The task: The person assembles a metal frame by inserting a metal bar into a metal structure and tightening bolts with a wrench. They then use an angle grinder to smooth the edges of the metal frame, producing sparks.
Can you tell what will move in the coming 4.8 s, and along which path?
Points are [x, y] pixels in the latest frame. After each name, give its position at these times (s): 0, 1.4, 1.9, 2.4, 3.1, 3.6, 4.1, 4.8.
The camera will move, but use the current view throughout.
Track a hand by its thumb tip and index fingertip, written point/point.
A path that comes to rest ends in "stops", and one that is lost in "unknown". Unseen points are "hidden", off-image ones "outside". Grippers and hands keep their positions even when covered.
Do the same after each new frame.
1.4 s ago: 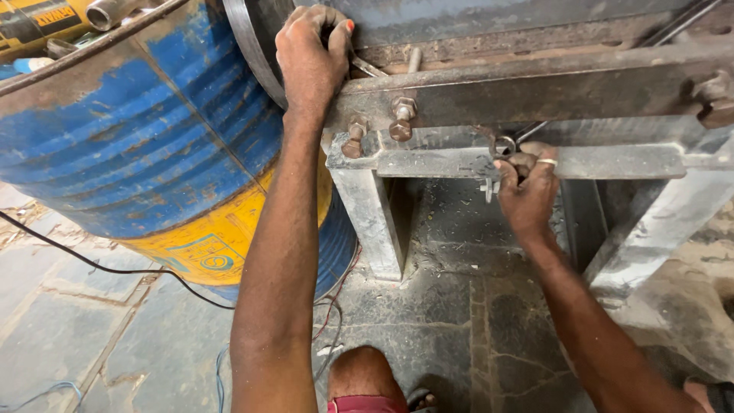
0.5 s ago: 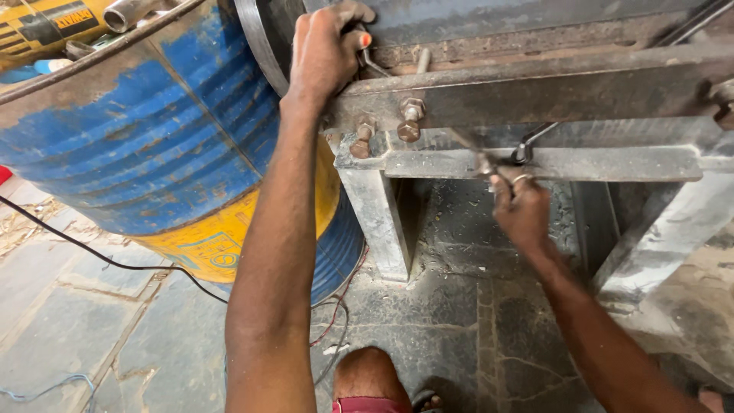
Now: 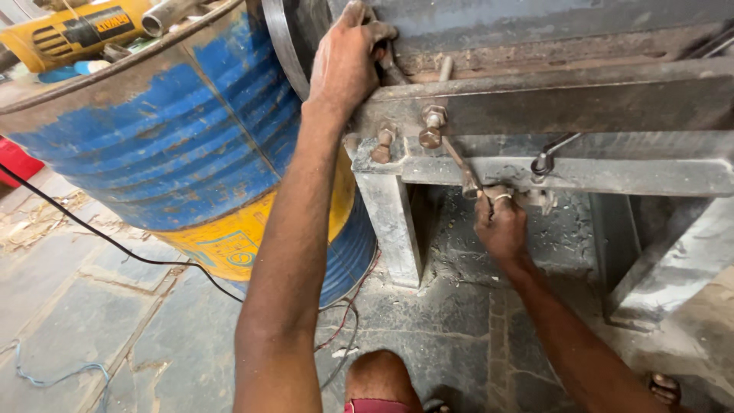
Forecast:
rusty steel wrench: [461, 164] [455, 171] [456, 169] [454, 169] [444, 174] stops
left hand: [374, 46]/[388, 30] [378, 27]/[370, 17] [375, 28]/[364, 20] [377, 28]/[368, 19] [370, 32]/[359, 22] [372, 30]/[364, 29] [365, 32]/[359, 16] [377, 23]/[362, 14]
right hand: [484, 193]/[487, 196] [463, 192]/[456, 205] [470, 196]/[454, 202] [467, 191]/[457, 200] [537, 167]/[548, 153] [537, 171]/[547, 157] [530, 200]/[549, 182] [465, 210]/[476, 196]

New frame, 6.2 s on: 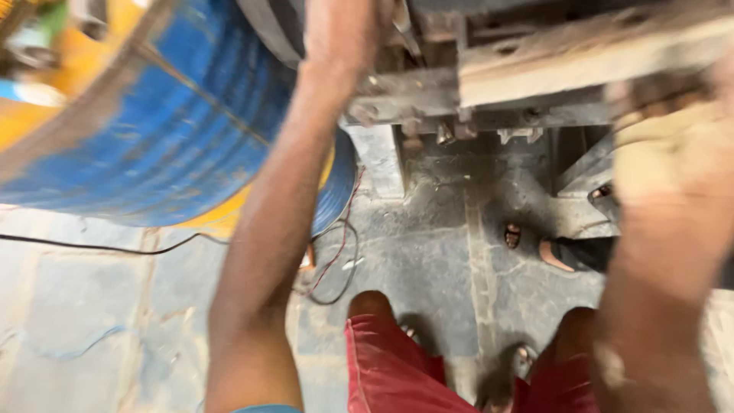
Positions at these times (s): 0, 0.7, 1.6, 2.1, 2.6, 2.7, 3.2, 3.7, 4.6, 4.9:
steel socket wrench: [404, 29] [398, 13] [403, 6] outside outside outside outside stops
left hand: [372, 2]/outside [394, 51]/[398, 49] [407, 42]/[397, 33] [402, 32]/[398, 5] [407, 31]/[402, 16] [406, 34]/[402, 26] [395, 50]/[396, 12] [454, 103]/[437, 79] [447, 124]/[438, 119] [431, 114]/[442, 109]
right hand: [733, 56]/[700, 72] [572, 108]/[586, 91] [557, 102]/[561, 104] [566, 99]/[554, 101] [562, 93]/[549, 98] [556, 97]/[552, 103] [545, 103]/[555, 115] outside outside outside

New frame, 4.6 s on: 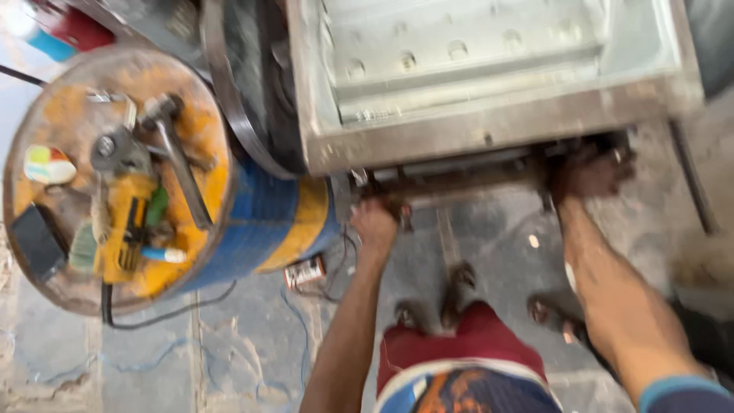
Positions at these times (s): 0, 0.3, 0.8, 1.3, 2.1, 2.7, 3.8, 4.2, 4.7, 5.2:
yellow angle grinder: [126, 209] [126, 209] [126, 209] [126, 209] [143, 196] [208, 294] [525, 332] [484, 293] [452, 260] [454, 256]
left hand: [402, 205]/[397, 201] [392, 203]/[397, 199] [393, 223]/[419, 214] [254, 228]/[270, 219] [169, 242]/[145, 247] [239, 362]/[252, 330] [482, 383]/[489, 388] [490, 287]/[497, 281] [448, 251]/[460, 245] [451, 252]/[460, 241]
right hand: [591, 148]/[629, 149] [609, 173]/[616, 172] [412, 208]/[400, 191] [308, 152]/[322, 141] [223, 255]/[228, 241] [235, 389]/[248, 311] [491, 346]/[502, 327] [503, 282]/[479, 279] [463, 253]/[462, 259] [464, 252]/[467, 256]

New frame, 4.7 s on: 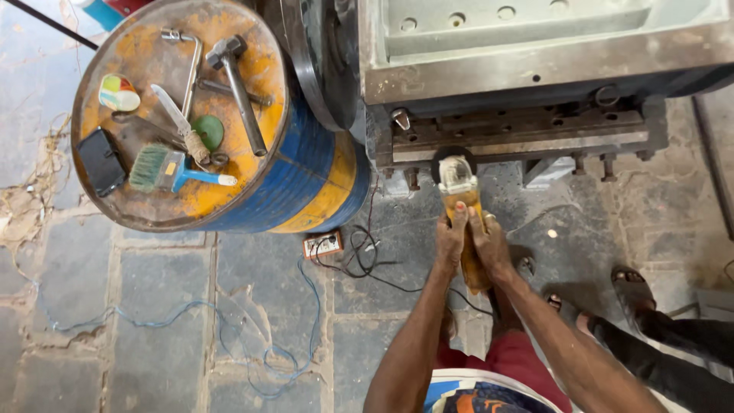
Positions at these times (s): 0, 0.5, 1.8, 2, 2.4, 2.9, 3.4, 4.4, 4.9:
yellow angle grinder: [463, 218] [466, 214] [521, 211] [550, 215] [473, 206] [533, 204] [471, 201] [568, 202] [594, 202]
left hand: [461, 207]/[472, 206] [464, 208]/[472, 202] [525, 204]/[525, 204] [557, 205]/[551, 209] [472, 196]/[480, 194] [543, 191]/[541, 195] [471, 191]/[479, 189] [578, 192]/[575, 193] [610, 190]/[597, 193]
right hand: [474, 214]/[472, 222] [475, 213]/[476, 220] [532, 213]/[520, 228] [562, 214]/[542, 227] [483, 201]/[480, 212] [547, 204]/[530, 219] [481, 199]/[481, 212] [573, 206]/[557, 219] [608, 208]/[585, 214]

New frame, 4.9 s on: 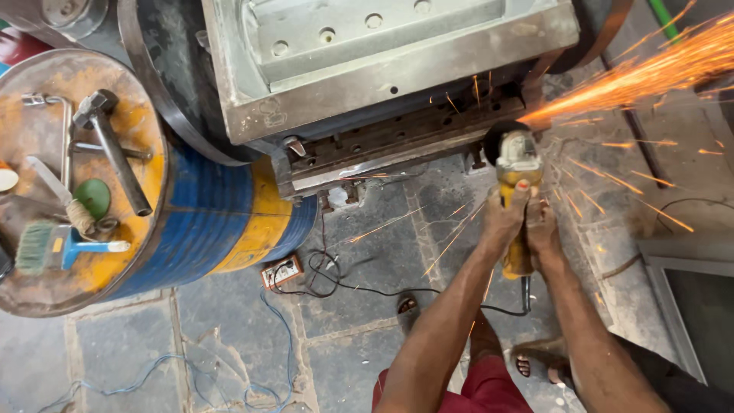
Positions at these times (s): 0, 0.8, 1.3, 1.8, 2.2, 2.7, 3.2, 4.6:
yellow angle grinder: [517, 197] [531, 198] [478, 210] [496, 208] [486, 209] [527, 197] [535, 192] [421, 243]
left hand: [525, 184]/[519, 187] [541, 184]/[535, 185] [478, 200]/[486, 200] [498, 194]/[495, 200] [485, 198]/[488, 195] [533, 181]/[530, 187] [545, 175]/[549, 180] [411, 240]/[420, 231]
right hand: [535, 198]/[519, 206] [547, 199]/[532, 204] [491, 207]/[489, 223] [514, 203]/[495, 217] [497, 206]/[495, 217] [541, 198]/[530, 206] [554, 192]/[535, 204] [431, 237]/[436, 251]

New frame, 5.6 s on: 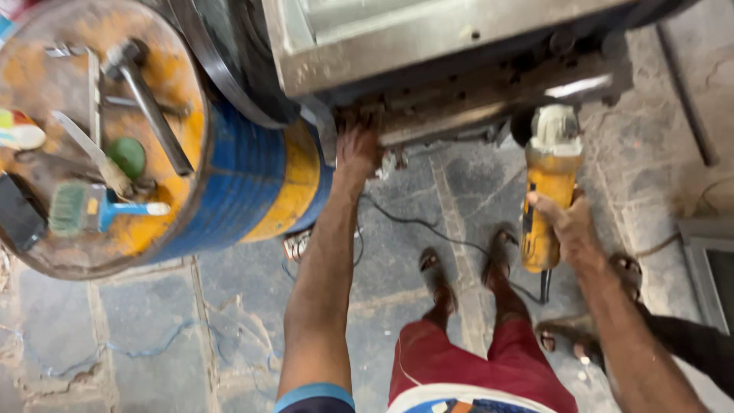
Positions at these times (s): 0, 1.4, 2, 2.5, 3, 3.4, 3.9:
yellow angle grinder: [550, 186] [467, 194] [526, 184] [574, 149] [573, 140] [561, 152] [541, 149]
left hand: [384, 150]/[379, 109] [399, 149]/[391, 101] [380, 141]/[395, 102] [385, 142]/[399, 99] [378, 111]/[386, 91] [384, 116]/[386, 100] [383, 111]/[384, 98]
right hand: [533, 199]/[534, 189] [449, 215]/[454, 190] [507, 196]/[512, 172] [551, 149]/[564, 140] [550, 140]/[560, 129] [538, 157]/[554, 143] [520, 161]/[540, 146]

